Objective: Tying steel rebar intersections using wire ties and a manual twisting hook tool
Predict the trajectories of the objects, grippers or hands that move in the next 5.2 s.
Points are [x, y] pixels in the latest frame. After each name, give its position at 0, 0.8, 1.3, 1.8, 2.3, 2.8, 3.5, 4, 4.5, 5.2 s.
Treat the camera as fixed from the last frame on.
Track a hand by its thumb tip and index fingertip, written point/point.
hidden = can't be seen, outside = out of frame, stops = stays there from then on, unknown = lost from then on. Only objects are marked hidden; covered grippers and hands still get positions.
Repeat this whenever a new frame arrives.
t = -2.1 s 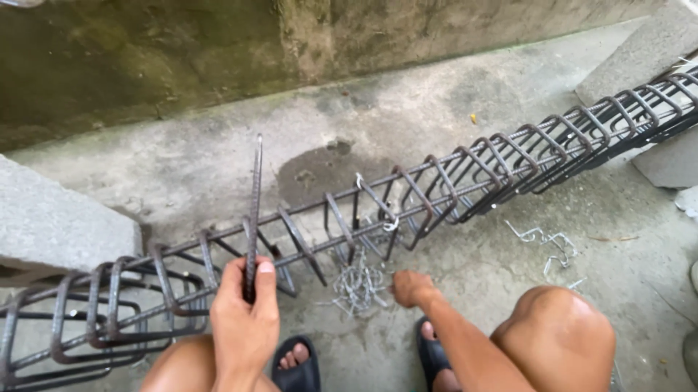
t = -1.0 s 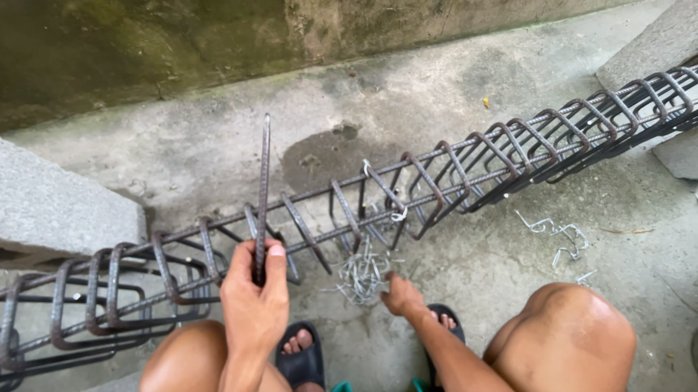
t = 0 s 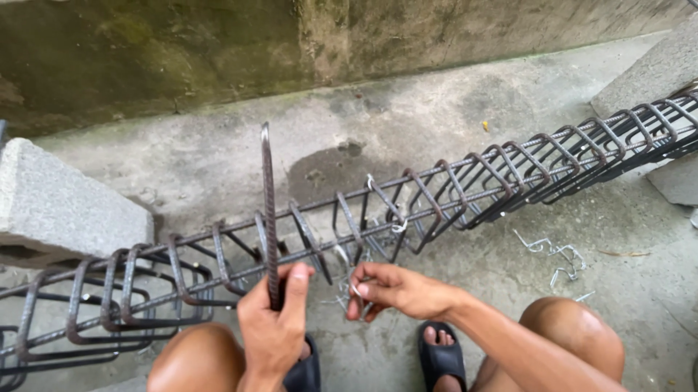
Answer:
rebar twisting hook with loop handle: [273, 270] [337, 282] [354, 287] [333, 276] [336, 281] [328, 279] [327, 289] [337, 296] [338, 304] [314, 290]
folded silver wire tie: [359, 296] [369, 262] [378, 262] [361, 267] [366, 261] [368, 261] [355, 277] [368, 291] [360, 299] [351, 301]
left hand: [302, 276]/[308, 275] [357, 299]/[359, 294] [365, 297]/[369, 302] [339, 291]/[346, 288] [349, 291]/[356, 298] [351, 292]/[353, 292] [349, 303]/[347, 312] [366, 319]/[366, 290] [361, 326]/[361, 318] [360, 323]/[345, 271]
right hand: [362, 290]/[358, 294] [375, 243]/[365, 237] [392, 235]/[378, 235] [382, 244]/[367, 246] [375, 246]/[369, 239] [377, 241]/[366, 235] [360, 258]/[352, 246] [373, 261]/[357, 261] [362, 287]/[355, 295] [356, 282]/[353, 310]

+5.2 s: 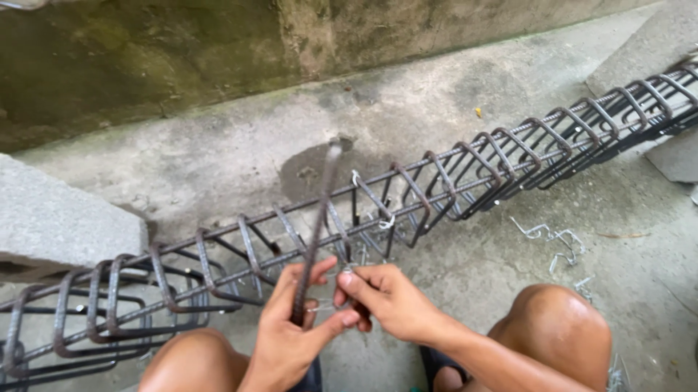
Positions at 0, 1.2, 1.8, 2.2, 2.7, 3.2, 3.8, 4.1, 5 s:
rebar twisting hook with loop handle: [302, 290] [323, 287] [295, 277] [303, 284] [304, 291] [294, 280] [314, 334] [323, 322] [352, 286]
folded silver wire tie: [340, 298] [335, 288] [335, 281] [332, 287] [334, 283] [326, 289] [475, 162] [469, 165] [465, 159]
left hand: [350, 321]/[333, 269] [353, 316]/[354, 288] [325, 292]/[328, 286] [332, 297]/[332, 290] [329, 299]/[328, 292] [317, 290]/[327, 289] [309, 339]/[304, 349] [299, 305]/[292, 316] [348, 313]/[347, 294]
right hand: [345, 279]/[343, 308] [338, 300]/[355, 332] [344, 297]/[328, 273] [345, 289]/[335, 288] [345, 278]/[331, 266] [340, 305]/[329, 296] [457, 184]/[450, 173] stops

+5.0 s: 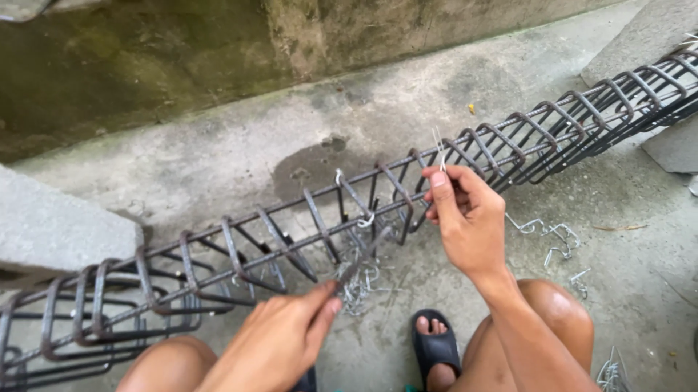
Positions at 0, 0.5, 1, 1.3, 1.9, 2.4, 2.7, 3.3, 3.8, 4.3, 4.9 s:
rebar twisting hook with loop handle: [336, 287] [321, 317] [249, 294] [253, 291] [276, 299] [295, 331] [281, 321] [268, 288] [267, 287] [273, 330] [234, 272]
folded silver wire tie: [441, 157] [436, 168] [358, 220] [346, 235] [331, 261] [389, 286] [389, 280] [387, 284] [387, 272] [383, 257] [340, 232]
left hand: [332, 314]/[332, 295] [319, 342]/[316, 311] [253, 313]/[264, 303] [258, 311]/[271, 302] [277, 318]/[290, 308] [291, 340]/[291, 329] [286, 337]/[286, 328] [269, 305]/[267, 285] [272, 309]/[267, 287] [270, 337]/[278, 334] [239, 289]/[257, 292]
right hand: [434, 182]/[426, 176] [429, 191]/[422, 180] [366, 237]/[355, 229] [350, 255]/[346, 250] [340, 275]/[341, 274] [399, 282]/[399, 279] [399, 279]/[399, 274] [395, 275]/[394, 271] [394, 270]/[394, 266] [395, 253]/[394, 251] [346, 242]/[340, 240]

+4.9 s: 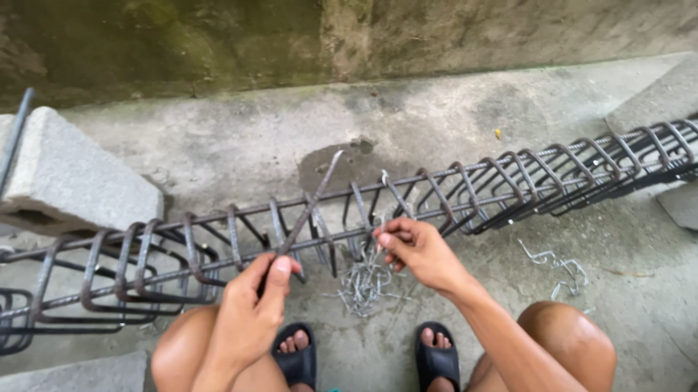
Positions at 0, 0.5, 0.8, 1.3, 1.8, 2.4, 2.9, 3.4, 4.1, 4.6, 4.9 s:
rebar twisting hook with loop handle: [280, 254] [296, 263] [299, 266] [294, 281] [316, 295] [325, 314] [323, 322] [329, 344] [304, 306] [302, 308] [293, 299]
folded silver wire tie: [380, 232] [372, 235] [371, 230] [367, 234] [367, 237] [370, 235] [369, 237] [373, 239] [366, 237] stops
rectangular rebar stirrup: [361, 208] [361, 208] [361, 208] [361, 208] [361, 208] [361, 208] [361, 208] [352, 220] [353, 216] stops
left hand: [284, 270]/[298, 277] [299, 279]/[308, 283] [302, 282]/[310, 286] [286, 306]/[291, 277] [306, 341]/[296, 288] [316, 341]/[309, 312] [314, 354]/[308, 321] [318, 368]/[319, 349] [298, 362]/[287, 302] [301, 356]/[284, 321] [280, 324]/[277, 304]
right hand: [384, 243]/[377, 240] [378, 235]/[378, 227] [378, 227]/[377, 222] [362, 266]/[357, 258] [359, 264]/[363, 259] [371, 249]/[378, 250] [376, 245]/[381, 247] [379, 228]/[384, 231] [374, 236]/[364, 237] [371, 237]/[364, 236] [367, 235]/[358, 229]

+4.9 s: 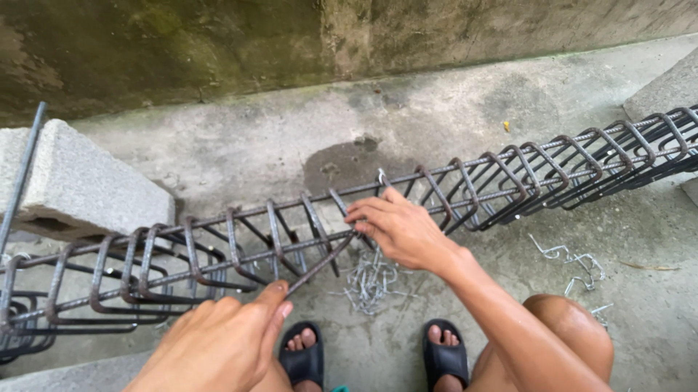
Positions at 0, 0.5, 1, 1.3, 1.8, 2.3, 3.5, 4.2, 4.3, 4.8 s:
rebar twisting hook with loop handle: [288, 292] [289, 286] [288, 279] [273, 255] [266, 256] [270, 274] [356, 169] [341, 143] [339, 144] [354, 140]
rectangular rebar stirrup: [341, 207] [338, 214] [347, 214] [346, 214] [349, 209] [350, 208] [354, 212] stops
left hand: [274, 316]/[272, 297] [276, 311]/[270, 289] [278, 304]/[264, 289] [267, 264]/[267, 268] [259, 260]/[276, 271] [264, 285]/[283, 288] [380, 165]/[380, 149] [350, 51]/[364, 82] [345, 50]/[360, 82] [388, 81]/[392, 90]
right hand: [360, 228]/[351, 222] [348, 234]/[346, 223] [348, 229]/[345, 219] [347, 220]/[350, 217] [345, 214]/[349, 214] [371, 242]/[338, 210] [354, 249]/[358, 200] [358, 257]/[335, 203] [359, 258]/[337, 207] [368, 260]/[347, 213]

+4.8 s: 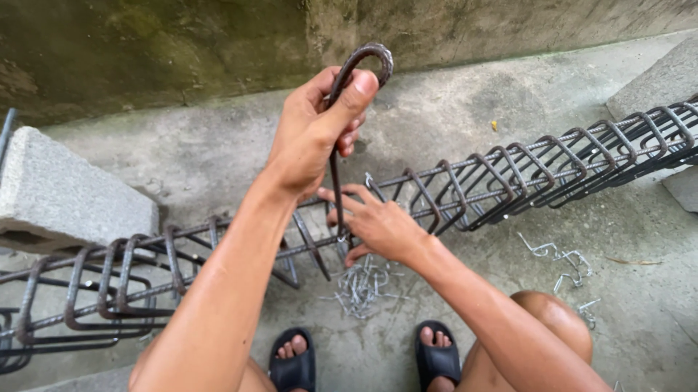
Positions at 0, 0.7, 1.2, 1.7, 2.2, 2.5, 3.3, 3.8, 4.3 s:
rebar twisting hook with loop handle: [333, 147] [291, 151] [234, 201] [228, 307] [266, 348] [271, 353] [267, 346] [267, 346] [275, 348]
left hand: [365, 87]/[371, 95] [300, 64]/[303, 90] [190, 140]/[199, 135] [161, 297]/[128, 269] [204, 351]/[201, 334] [223, 358]/[209, 328] [205, 347]/[208, 332] [203, 348]/[199, 333] [222, 342]/[224, 331]
right hand: [353, 265]/[332, 218] [341, 264]/[337, 208] [343, 264]/[330, 208] [345, 266]/[327, 202] [345, 267]/[326, 199] [350, 266]/[321, 205] [348, 243]/[334, 218] [351, 236]/[330, 214] [349, 235]/[339, 213]

